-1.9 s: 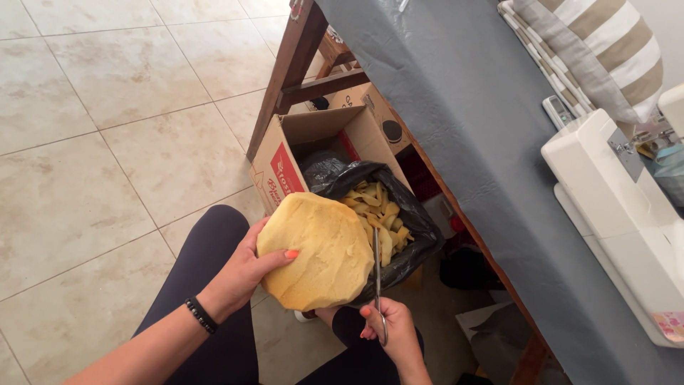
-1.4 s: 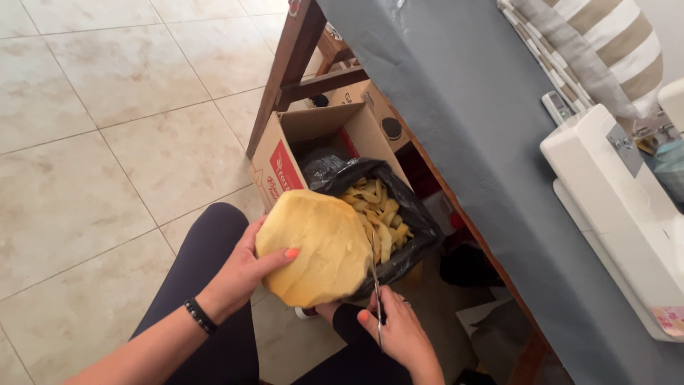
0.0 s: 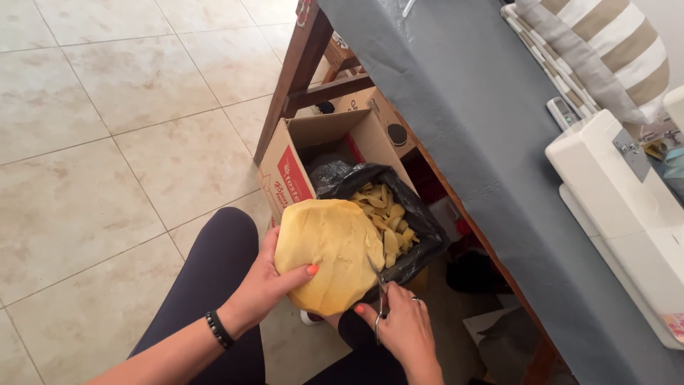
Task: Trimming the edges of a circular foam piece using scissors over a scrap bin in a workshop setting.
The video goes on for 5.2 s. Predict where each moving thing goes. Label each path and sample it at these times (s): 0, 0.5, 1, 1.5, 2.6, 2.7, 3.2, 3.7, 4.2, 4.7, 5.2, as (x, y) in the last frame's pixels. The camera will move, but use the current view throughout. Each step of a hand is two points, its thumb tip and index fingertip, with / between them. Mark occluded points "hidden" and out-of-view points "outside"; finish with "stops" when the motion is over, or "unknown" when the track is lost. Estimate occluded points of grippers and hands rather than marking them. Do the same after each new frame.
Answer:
round yellow foam piece: (329, 256) (323, 248) (319, 244) (329, 250) (322, 252) (322, 252) (320, 243) (315, 241) (317, 247) (328, 264) (335, 257)
metal scissors: (382, 287) (379, 285) (379, 292) (378, 291) (368, 293) (365, 295) (367, 293) (369, 302) (371, 302) (375, 302) (376, 290)
left hand: (312, 266)/(299, 225) (306, 253)/(290, 222) (297, 250)/(285, 222) (308, 258)/(297, 222) (297, 258)/(298, 226) (297, 254)/(296, 222) (295, 235)/(300, 215) (294, 237)/(292, 201) (297, 248)/(292, 208) (308, 266)/(308, 226) (316, 257)/(313, 220)
right hand: (355, 305)/(387, 311) (361, 301)/(368, 320) (364, 314)/(373, 318) (358, 305)/(365, 323) (353, 310)/(352, 325) (349, 311)/(348, 329) (359, 313)/(360, 342) (347, 321)/(373, 328) (348, 318)/(373, 329) (358, 316)/(370, 319) (354, 304)/(365, 320)

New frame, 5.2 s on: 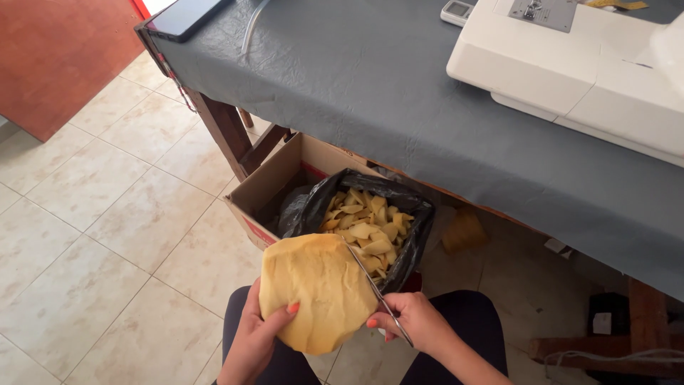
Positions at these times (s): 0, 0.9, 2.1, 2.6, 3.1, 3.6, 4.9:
round yellow foam piece: (317, 292) (337, 267) (300, 314) (306, 299) (304, 306) (309, 308) (311, 295)
metal scissors: (379, 295) (423, 292) (386, 306) (377, 290) (391, 299) (382, 296) (384, 289)
left hand: (294, 306)/(284, 270) (307, 311)/(320, 287) (271, 326)/(273, 283) (282, 312)/(277, 270) (280, 320)/(273, 275) (282, 316)/(279, 273) (288, 310)/(282, 271)
right hand: (365, 321)/(384, 329) (428, 317)/(384, 300) (370, 349)/(396, 326) (369, 320)/(390, 325) (375, 329)/(397, 312) (371, 326)/(406, 319) (379, 309)/(387, 323)

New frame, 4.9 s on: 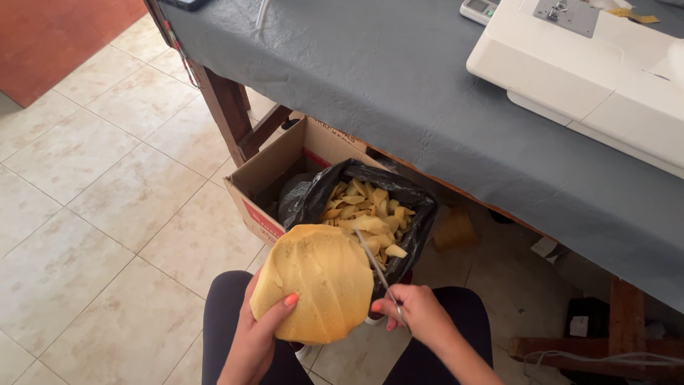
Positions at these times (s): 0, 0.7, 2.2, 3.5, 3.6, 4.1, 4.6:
round yellow foam piece: (314, 283) (316, 286) (317, 293) (332, 308) (336, 322) (340, 305) (326, 304)
metal scissors: (384, 281) (381, 291) (395, 277) (387, 282) (386, 288) (394, 279) (396, 290)
left hand: (292, 297)/(285, 257) (290, 301)/(290, 274) (295, 294)/(295, 258) (308, 316)/(315, 273) (313, 319)/(322, 277) (319, 299)/(330, 266) (302, 307)/(312, 264)
right hand: (377, 301)/(384, 315) (364, 316)/(384, 315) (389, 308)/(417, 307) (383, 325)/(409, 301) (381, 327)/(407, 299) (390, 308)/(417, 314) (394, 328)/(415, 310)

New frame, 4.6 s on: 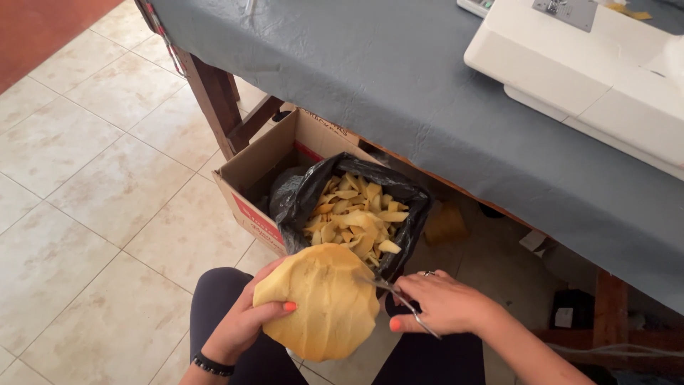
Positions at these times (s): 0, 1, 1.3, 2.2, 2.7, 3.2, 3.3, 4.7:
round yellow foam piece: (318, 302) (328, 315) (322, 303) (324, 323) (326, 305) (295, 299) (298, 303) (307, 288)
metal scissors: (389, 287) (385, 295) (383, 292) (379, 295) (379, 279) (387, 289) (380, 311) (374, 287)
left hand: (294, 305)/(304, 261) (303, 312)/(312, 270) (298, 300)/(308, 260) (295, 289)/(308, 264) (301, 268)/(307, 256) (260, 289)/(261, 266) (266, 301)/(262, 270) (275, 279)/(273, 256)
right hand: (388, 325)/(408, 306) (376, 341)/(406, 316) (373, 323)/(401, 325) (374, 340)/(390, 309) (374, 310)/(400, 321) (376, 331)/(390, 318) (363, 347)/(384, 330) (361, 312)/(375, 324)

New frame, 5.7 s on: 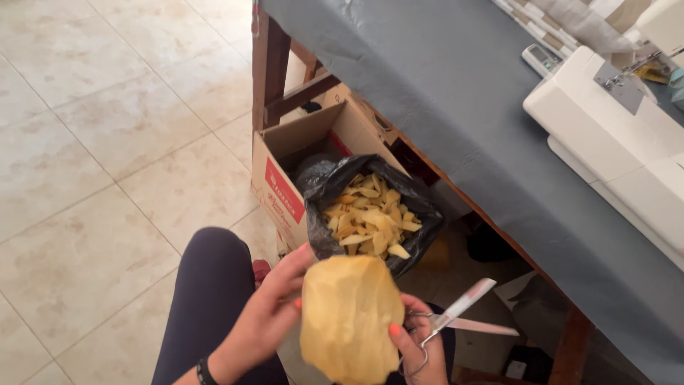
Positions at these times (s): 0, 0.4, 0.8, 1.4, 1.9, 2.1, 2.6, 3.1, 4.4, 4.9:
round yellow foam piece: (352, 318) (327, 303) (321, 286) (324, 265) (322, 276) (322, 272) (311, 268) (327, 261) (326, 271) (333, 279)
metal scissors: (440, 322) (419, 304) (385, 287) (398, 275) (385, 291) (386, 285) (389, 280) (386, 288) (392, 279) (391, 287)
left hand: (304, 304)/(311, 258) (307, 307)/(298, 255) (304, 294)/(296, 244) (302, 270)/(291, 226) (299, 280)/(293, 235) (300, 276)/(293, 234) (279, 275)/(276, 231) (298, 268)/(294, 225) (295, 265)/(293, 226) (312, 284)/(312, 238)
right hand: (392, 326)/(399, 297) (385, 327)/(395, 304) (362, 322)/(393, 311) (384, 297)/(392, 308) (369, 311)/(376, 303) (373, 304)/(382, 319) (380, 306)/(379, 306) (370, 300)/(375, 317) (383, 304)/(386, 317) (370, 310)/(402, 311)

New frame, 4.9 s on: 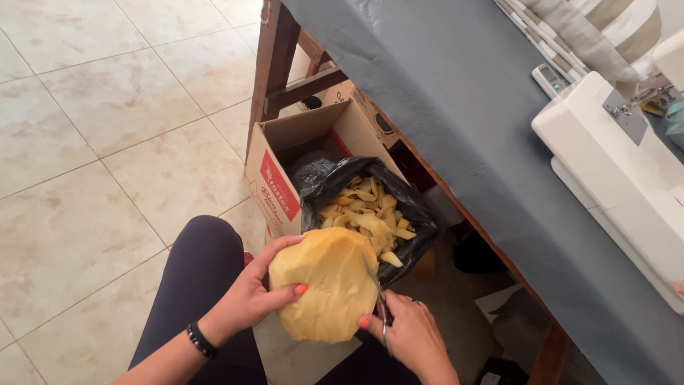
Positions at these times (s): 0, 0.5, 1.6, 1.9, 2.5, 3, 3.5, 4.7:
round yellow foam piece: (325, 284) (317, 278) (315, 285) (321, 299) (335, 285) (339, 294) (341, 296) (372, 332)
metal scissors: (381, 295) (387, 287) (387, 283) (379, 285) (390, 273) (387, 279) (386, 285) (446, 369)
left hand: (304, 287)/(306, 240) (292, 270)/(293, 223) (298, 262)/(309, 228) (312, 280)/(330, 241) (325, 260)/(341, 230) (341, 268)/(355, 240) (344, 261)/(363, 243) (331, 358)/(334, 275)
right hand: (358, 317)/(390, 321) (374, 310)/(388, 318) (376, 310)/(389, 322) (368, 322)/(400, 306) (383, 304)/(399, 313) (375, 315)/(407, 298) (377, 315)/(402, 324) (386, 381)/(409, 341)

